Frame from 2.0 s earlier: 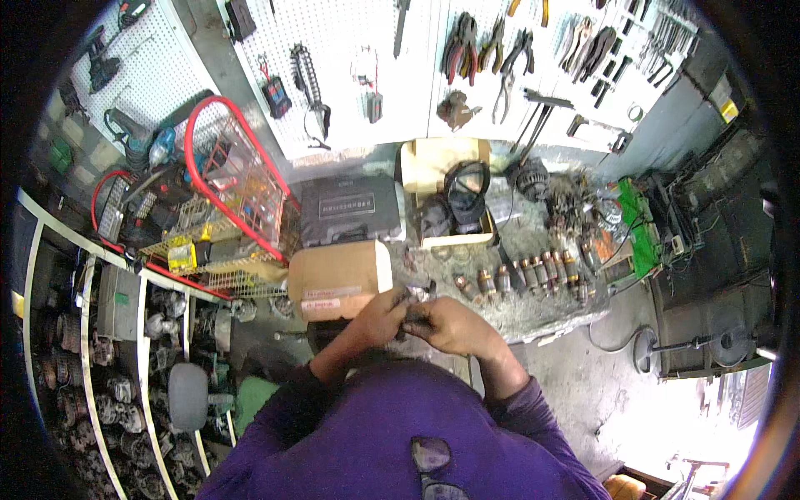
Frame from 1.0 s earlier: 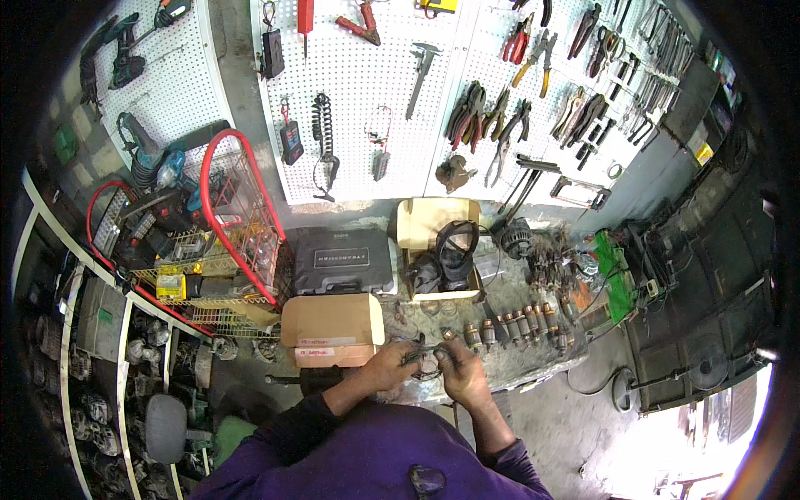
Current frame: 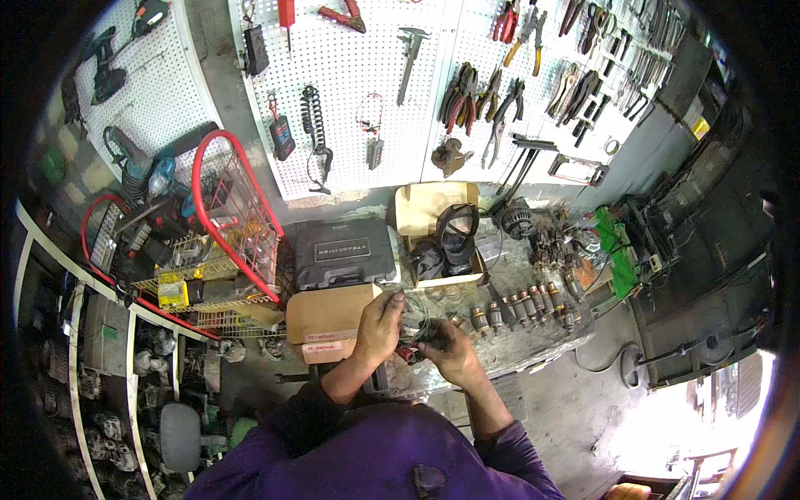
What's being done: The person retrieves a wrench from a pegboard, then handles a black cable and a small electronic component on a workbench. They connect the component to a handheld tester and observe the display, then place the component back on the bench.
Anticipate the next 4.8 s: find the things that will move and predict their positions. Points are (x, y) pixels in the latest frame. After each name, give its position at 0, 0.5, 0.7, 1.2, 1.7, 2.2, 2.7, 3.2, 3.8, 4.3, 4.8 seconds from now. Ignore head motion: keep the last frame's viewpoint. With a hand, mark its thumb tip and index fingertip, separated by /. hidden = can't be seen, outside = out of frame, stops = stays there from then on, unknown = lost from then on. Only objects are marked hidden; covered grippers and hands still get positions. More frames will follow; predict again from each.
black cable with red and black clamps: (414, 330) (436, 314) (434, 287) (421, 179) (427, 214) (430, 226) (424, 243) (421, 256) (407, 268) (400, 281) (403, 281)
left hand: (400, 296)/(403, 308) (429, 279)/(433, 287) (426, 254)/(428, 266) (402, 157)/(407, 151) (419, 197)/(415, 187) (423, 208)/(417, 208) (419, 222)/(413, 227) (412, 226)/(409, 225) (397, 238)/(405, 250) (392, 250)/(397, 268) (390, 260)/(389, 257)
right hand: (421, 343)/(423, 327) (452, 306)/(444, 297) (443, 286)/(435, 279) (445, 152)/(429, 158) (437, 186)/(426, 191) (438, 211)/(436, 207) (436, 226)/(431, 220) (435, 230)/(418, 231) (418, 258)/(416, 235) (411, 265)/(409, 262) (410, 262)/(400, 266)

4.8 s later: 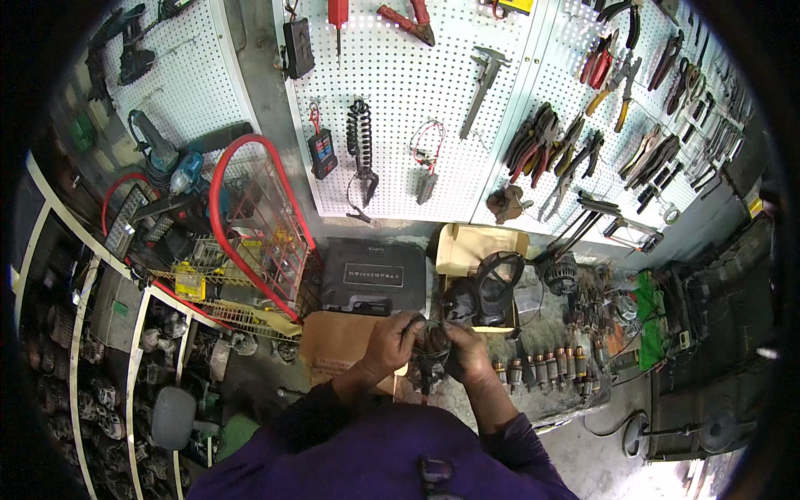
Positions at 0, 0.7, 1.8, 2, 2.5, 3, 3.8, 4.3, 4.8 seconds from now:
black cable with red and black clamps: (430, 346) (391, 259) (363, 147) stops
gray battery tester with leads: (426, 187) (426, 187) (426, 187) (426, 187) (422, 183) (473, 238) (458, 341) (460, 350) (432, 368)
dark-framed eyeglasses: (436, 479) (436, 479) (436, 479) (436, 479) (436, 479) (436, 479) (436, 479) outside hidden
left hand: (421, 323)/(419, 317) (377, 211)/(376, 222) (416, 247)/(407, 236) (421, 225)/(407, 209) (427, 192)/(415, 177) (454, 236)/(450, 222) (438, 327)/(445, 319) (442, 331)/(452, 328) (429, 327)/(437, 330)
right hand: (442, 330)/(430, 331) (460, 327)/(464, 319) (447, 390)/(453, 386) (450, 392)/(456, 388) (455, 400)/(460, 396) (450, 390)/(456, 387) (568, 415)/(573, 406) outside outside

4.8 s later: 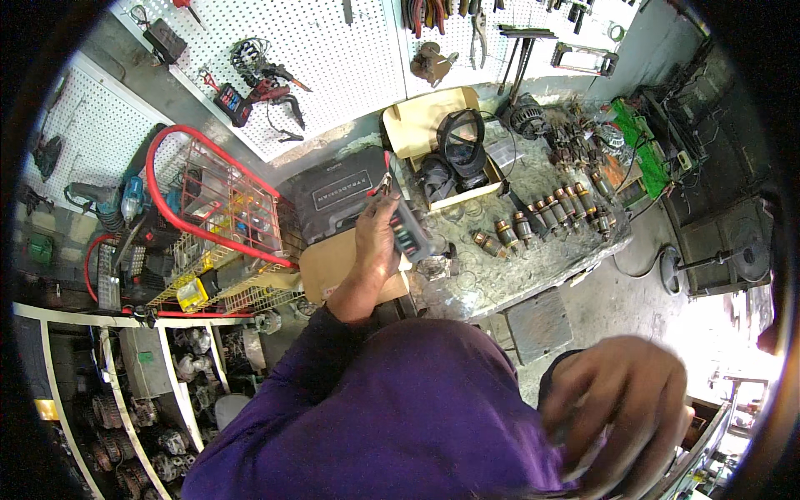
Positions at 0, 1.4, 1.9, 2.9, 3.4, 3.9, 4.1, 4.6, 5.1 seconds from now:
gray battery tester with leads: (409, 231) (432, 282) (416, 274) (353, 265) (355, 208) (420, 208) (438, 209) (434, 225) (430, 221)
left hand: (391, 194)/(404, 196) (438, 306)/(429, 284) (414, 295)/(420, 276) (193, 363)/(180, 323) (281, 197)/(318, 148) (388, 207)/(388, 176) (415, 246)/(418, 233) (428, 255)/(422, 245) (425, 250)/(423, 244)
right hand: (642, 461)/(626, 475) (483, 295)/(478, 279) (486, 278)/(483, 269) (743, 401)/(767, 321) (735, 319)/(746, 268) (443, 221)/(427, 218) (455, 212)/(444, 209) (444, 220)/(436, 223) (442, 226)/(434, 221)

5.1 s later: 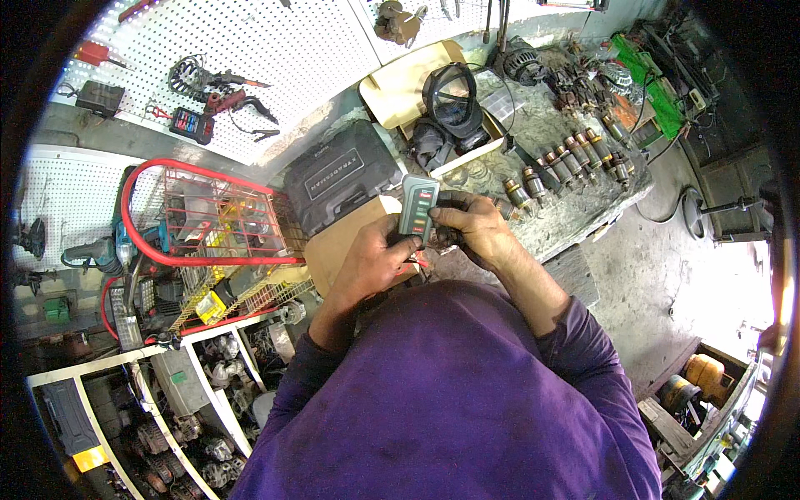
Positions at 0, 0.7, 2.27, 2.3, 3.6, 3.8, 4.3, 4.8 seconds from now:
left hand: (418, 241)/(417, 233) (422, 246)/(420, 237) (419, 248)/(422, 240) (419, 248)/(423, 240) (417, 251)/(425, 243) (416, 250)/(424, 242) (419, 255)/(431, 243) (415, 257)/(430, 245)

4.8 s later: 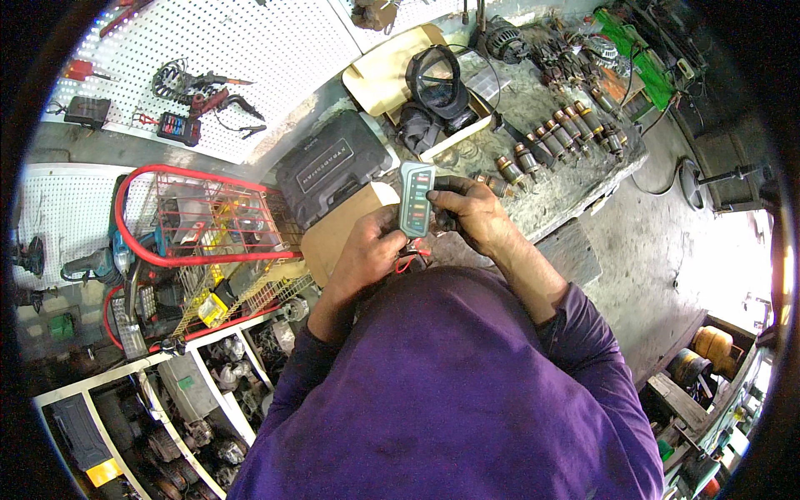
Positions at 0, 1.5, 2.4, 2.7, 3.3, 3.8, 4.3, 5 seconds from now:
gray battery tester with leads: (416, 199) (411, 195) (412, 195) (412, 194) (411, 193) (405, 191) stops
left hand: (406, 234)/(422, 222) (411, 234)/(411, 225) (399, 230)/(415, 217) (397, 229)/(414, 216) (413, 239)/(407, 223) (412, 239)/(400, 225) (407, 231)/(399, 221) (401, 229)/(396, 216)
right hand: (431, 193)/(423, 186) (426, 191)/(420, 184) (427, 191)/(418, 183) (426, 189)/(418, 181) (426, 189)/(418, 180) (427, 200)/(423, 181) (418, 259)/(407, 212) (419, 253)/(413, 218)

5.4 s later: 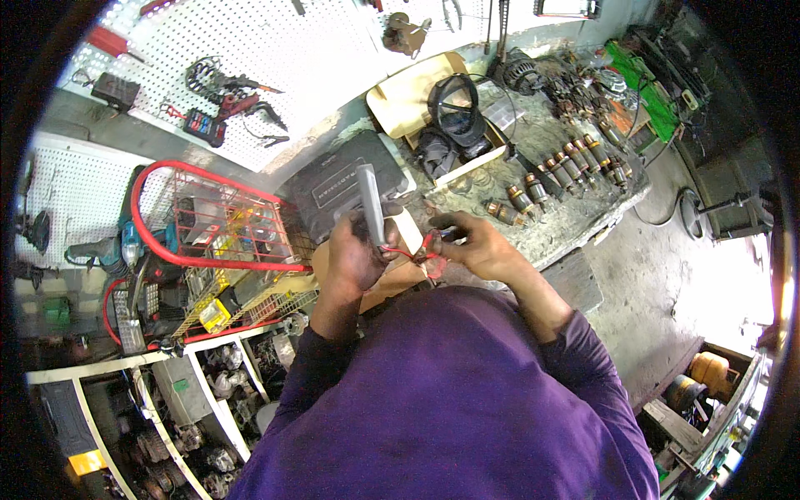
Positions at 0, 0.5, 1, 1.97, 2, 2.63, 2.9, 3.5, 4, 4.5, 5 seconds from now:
gray battery tester with leads: (371, 205) (346, 212) (358, 205) (380, 217) (380, 218) (430, 216) (458, 209) (465, 213) (434, 216) (423, 205) (424, 209)
left hand: (369, 211)/(387, 215) (327, 213)/(369, 231) (349, 216)/(392, 203) (407, 229)/(412, 208) (406, 230)/(412, 209) (452, 230)/(450, 209) (479, 228)/(474, 205) (488, 232)/(481, 206) (460, 233)/(457, 211) (448, 223)/(453, 202) (448, 229)/(453, 204)
right hand: (439, 246)/(437, 222) (451, 229)/(445, 222) (449, 294)/(433, 240) (475, 221)/(468, 201) (475, 221)/(468, 202) (520, 222)/(509, 209) (545, 219)/(531, 205) (550, 219)/(536, 207) (524, 232)/(515, 219) (509, 230)/(508, 213) (505, 243)/(504, 229)

